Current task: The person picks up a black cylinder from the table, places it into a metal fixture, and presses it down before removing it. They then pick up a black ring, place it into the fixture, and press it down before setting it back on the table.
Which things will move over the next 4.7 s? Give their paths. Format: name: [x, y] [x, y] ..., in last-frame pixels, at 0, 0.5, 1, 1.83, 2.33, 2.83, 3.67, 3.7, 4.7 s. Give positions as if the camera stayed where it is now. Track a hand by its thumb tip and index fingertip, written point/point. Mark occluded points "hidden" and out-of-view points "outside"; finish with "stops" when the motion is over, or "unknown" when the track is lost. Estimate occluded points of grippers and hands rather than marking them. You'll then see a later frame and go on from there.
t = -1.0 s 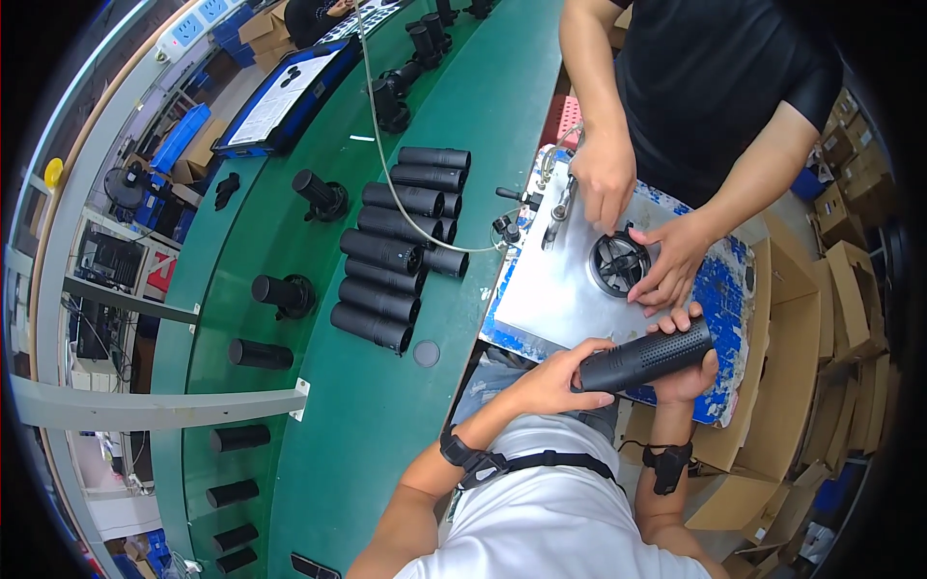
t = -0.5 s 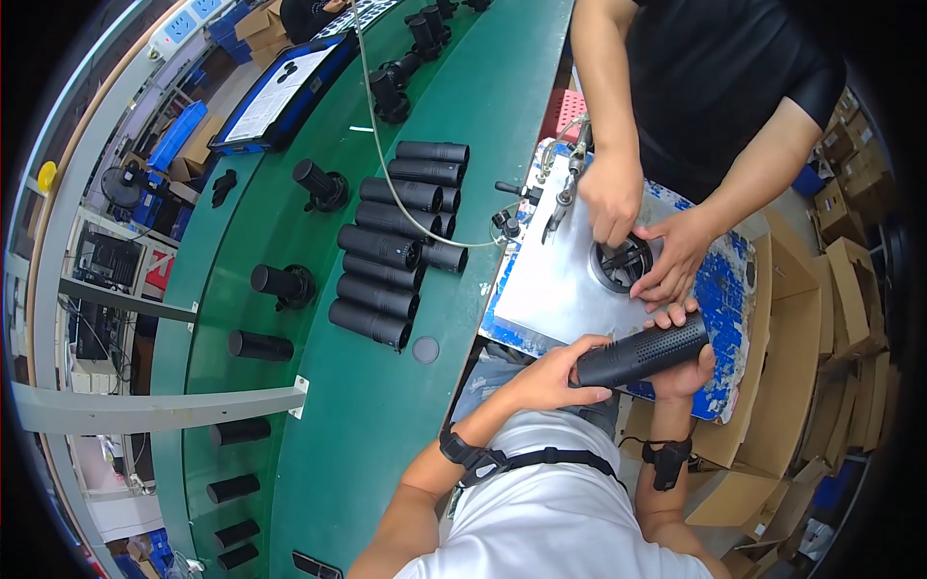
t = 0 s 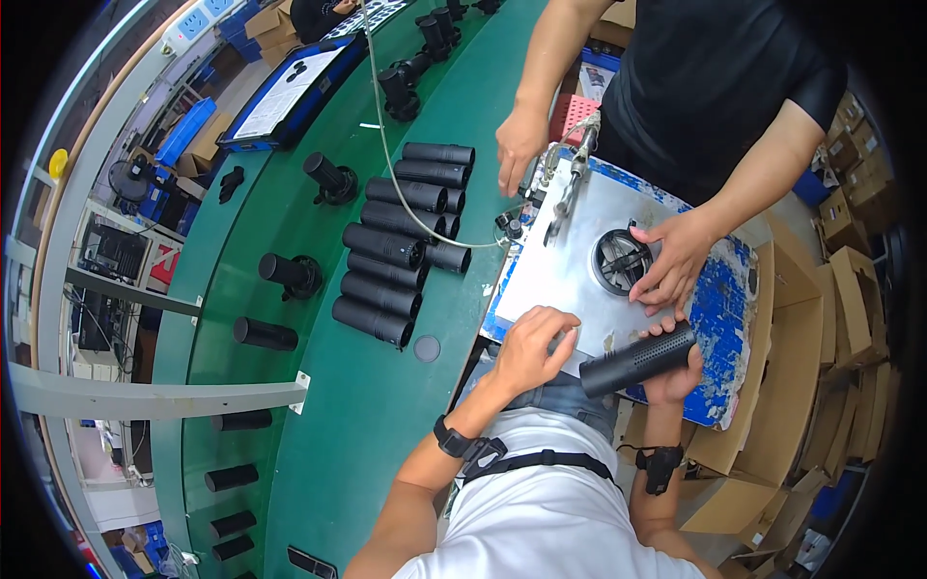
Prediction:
black perforated cylinder: [639, 360] [638, 357] [638, 358] [637, 359] [637, 360] [665, 359] [641, 246] stops
left hand: [571, 332]/[573, 324] [576, 328]/[576, 327] [575, 329]/[575, 327] [577, 329]/[576, 328] [576, 330]/[576, 329] [599, 394]/[604, 344] [582, 330]/[584, 324] [583, 330]/[585, 325] [526, 188]/[512, 189]
right hand: [699, 349]/[678, 314] [697, 341]/[674, 311] [697, 340]/[674, 311] [699, 340]/[673, 309] [697, 340]/[672, 310] [725, 365]/[719, 321] [640, 231]/[650, 205] [639, 229]/[652, 206] [631, 230]/[644, 218]

